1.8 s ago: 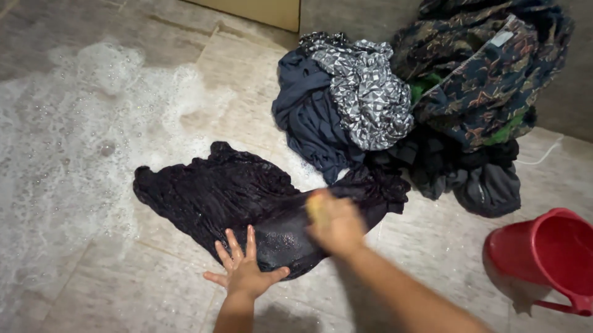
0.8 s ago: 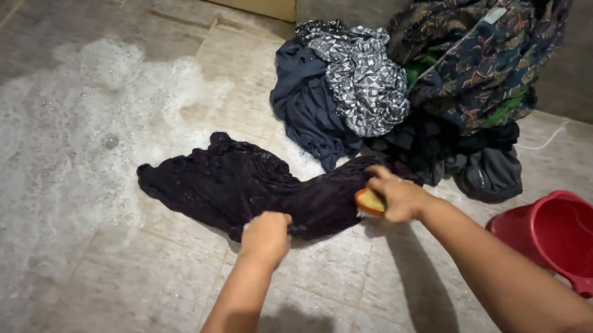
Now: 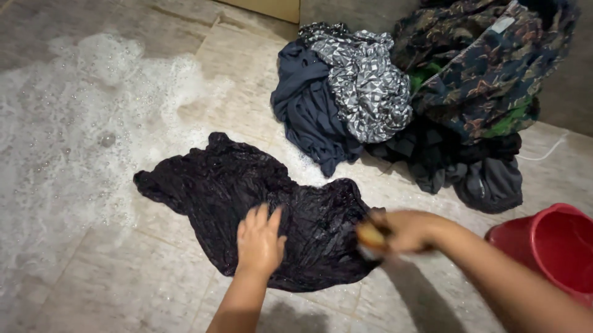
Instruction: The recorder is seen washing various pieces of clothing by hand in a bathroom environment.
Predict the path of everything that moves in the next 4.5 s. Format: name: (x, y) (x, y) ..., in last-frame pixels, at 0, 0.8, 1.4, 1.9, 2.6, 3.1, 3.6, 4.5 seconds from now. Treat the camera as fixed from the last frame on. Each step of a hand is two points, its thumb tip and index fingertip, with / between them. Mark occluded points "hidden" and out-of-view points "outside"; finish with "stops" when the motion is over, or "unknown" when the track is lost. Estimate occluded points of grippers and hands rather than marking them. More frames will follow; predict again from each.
dark purple garment: (259, 213) (281, 217) (285, 221) (289, 218) (288, 215) (280, 216) (281, 217) (275, 216)
orange and yellow scrub brush: (372, 239) (321, 192) (330, 207) (419, 224) (334, 203) (446, 217) (412, 239) (413, 228)
left hand: (284, 241)/(277, 211) (274, 238)/(259, 180) (275, 246)/(246, 183) (279, 238)/(241, 188) (278, 238)/(243, 193) (277, 236)/(242, 192) (276, 238)/(241, 194) (278, 236)/(240, 201)
right hand: (384, 253)/(367, 225) (303, 205)/(334, 177) (318, 219)/(345, 194) (392, 226)/(418, 211) (319, 214)/(342, 191) (414, 215)/(446, 202) (393, 240)/(414, 224) (394, 235)/(425, 213)

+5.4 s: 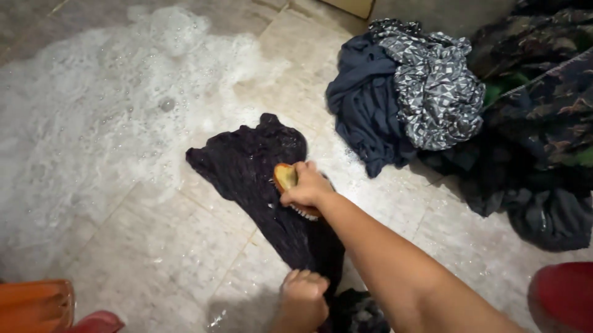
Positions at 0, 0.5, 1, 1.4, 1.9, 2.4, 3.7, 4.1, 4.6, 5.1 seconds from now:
dark purple garment: (283, 217) (310, 238) (302, 243) (281, 247) (293, 243) (302, 248) (339, 213) (346, 216) (325, 216) (339, 217)
orange and yellow scrub brush: (293, 188) (400, 225) (239, 155) (178, 168) (239, 154) (238, 188) (470, 232) (275, 193) (354, 189) (405, 198)
left hand: (319, 294)/(322, 292) (284, 276)/(283, 259) (284, 277)/(279, 275) (287, 281)/(282, 280) (290, 295)/(279, 283) (288, 297)/(282, 279) (268, 221)/(258, 217) (267, 223)/(258, 217) (263, 227)/(255, 222) (264, 225)/(256, 222)
right hand: (288, 198)/(299, 169) (398, 234)/(424, 216) (280, 172)/(298, 145) (236, 184)/(223, 149) (286, 152)/(299, 132) (287, 199)/(285, 172) (445, 239)/(487, 216) (278, 215)/(300, 184) (345, 206)/(384, 190) (388, 211)/(425, 189)

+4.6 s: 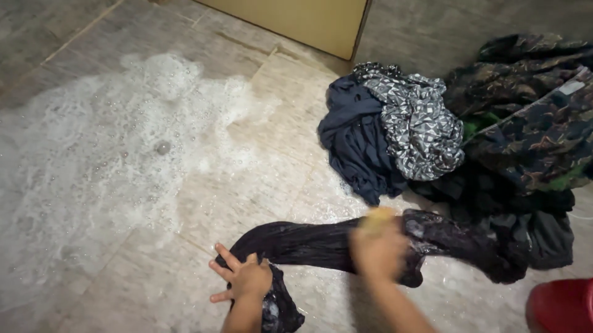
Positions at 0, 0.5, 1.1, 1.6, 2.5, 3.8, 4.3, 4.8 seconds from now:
dark purple garment: (329, 245) (343, 245) (342, 247) (337, 250) (315, 245) (338, 246) (338, 253) (365, 261)
orange and yellow scrub brush: (372, 228) (420, 232) (416, 246) outside outside outside outside (373, 264)
left hand: (268, 261)/(259, 255) (268, 259)/(260, 255) (258, 267)/(252, 257) (229, 246)/(221, 241) (326, 273)/(321, 259) (337, 285)/(314, 224) (325, 299)/(300, 228) (316, 286)/(302, 265)
right hand: (349, 234)/(387, 216) (392, 237)/(426, 213) (368, 253)/(393, 223) (459, 292)/(488, 271) (394, 203)/(423, 184) (491, 229)/(507, 227) (496, 263)/(524, 264) (322, 280)/(348, 240)

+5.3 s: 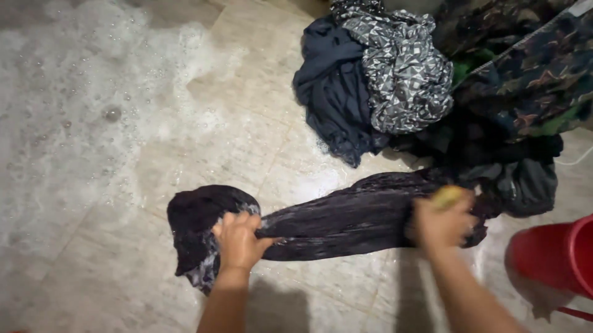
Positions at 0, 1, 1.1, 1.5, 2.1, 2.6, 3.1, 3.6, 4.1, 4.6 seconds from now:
dark purple garment: (320, 227) (346, 216) (319, 219) (311, 220) (311, 217) (317, 219) (293, 214) (313, 214) (307, 215) (307, 220)
orange and yellow scrub brush: (445, 203) (302, 179) (358, 175) (363, 181) (443, 195) (466, 190) (389, 189) (462, 222) (357, 183) (395, 222)
left hand: (276, 241)/(258, 230) (261, 220)/(252, 207) (261, 220)/(252, 207) (259, 221)/(250, 207) (256, 220)/(247, 207) (258, 220)/(249, 210) (260, 208)/(246, 202) (256, 208)/(244, 203) (247, 209)/(235, 207) (243, 208)/(231, 206)
right hand: (406, 203)/(455, 190) (291, 205)/(313, 170) (339, 201)/(361, 166) (337, 204)/(364, 186) (401, 204)/(431, 194) (431, 203)/(467, 178) (348, 211)/(387, 184) (427, 226)/(470, 208) (339, 199)/(358, 172) (359, 232)/(398, 210)

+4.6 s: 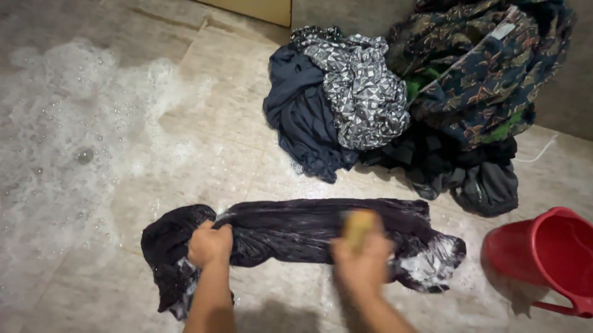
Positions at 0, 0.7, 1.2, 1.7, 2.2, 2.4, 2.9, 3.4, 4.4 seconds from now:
dark purple garment: (292, 231) (288, 223) (289, 217) (279, 216) (287, 234) (287, 225) (271, 216) (273, 219) (278, 234)
orange and yellow scrub brush: (358, 233) (454, 258) (475, 259) stops
left hand: (227, 225)/(215, 224) (218, 219)/(203, 219) (228, 196)/(179, 202) (288, 212)/(280, 211) (266, 224)/(241, 219) (256, 202)/(250, 188) (272, 222)/(257, 204) (265, 210)/(266, 214) (238, 246)/(222, 233)
right hand: (338, 241)/(374, 217) (434, 263)/(476, 241) (338, 189)/(363, 183) (306, 202)/(304, 196) (287, 204)/(295, 188) (276, 193)/(273, 188) (277, 223)/(277, 204) (273, 207)/(281, 204) (302, 202)/(295, 196)

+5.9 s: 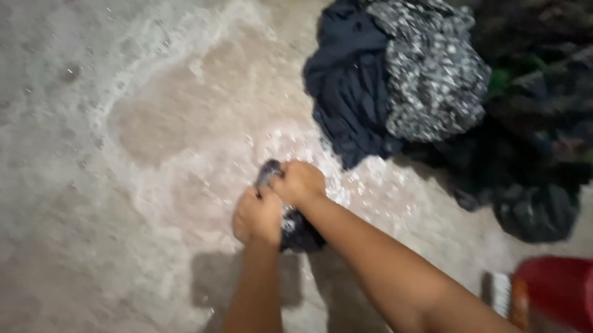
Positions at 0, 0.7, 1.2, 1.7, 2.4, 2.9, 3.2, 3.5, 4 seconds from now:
dark purple garment: (289, 215) (296, 218) (294, 213) (295, 220) (298, 199) (290, 236) (284, 233) (289, 229) (280, 242)
left hand: (262, 186)/(259, 194) (244, 198)/(255, 196) (295, 219)/(285, 211) (277, 198)/(282, 207) (221, 209)/(249, 207) (239, 203)/(229, 194) (283, 228)/(267, 210) (279, 227)/(273, 224) (264, 213)/(257, 220)
right hand: (272, 179)/(281, 178) (317, 189)/(313, 186) (294, 223)/(293, 209) (283, 193)/(287, 196) (334, 172)/(333, 162) (291, 178)/(292, 172) (290, 231)/(296, 219) (290, 237)/(292, 225) (272, 212)/(279, 209)

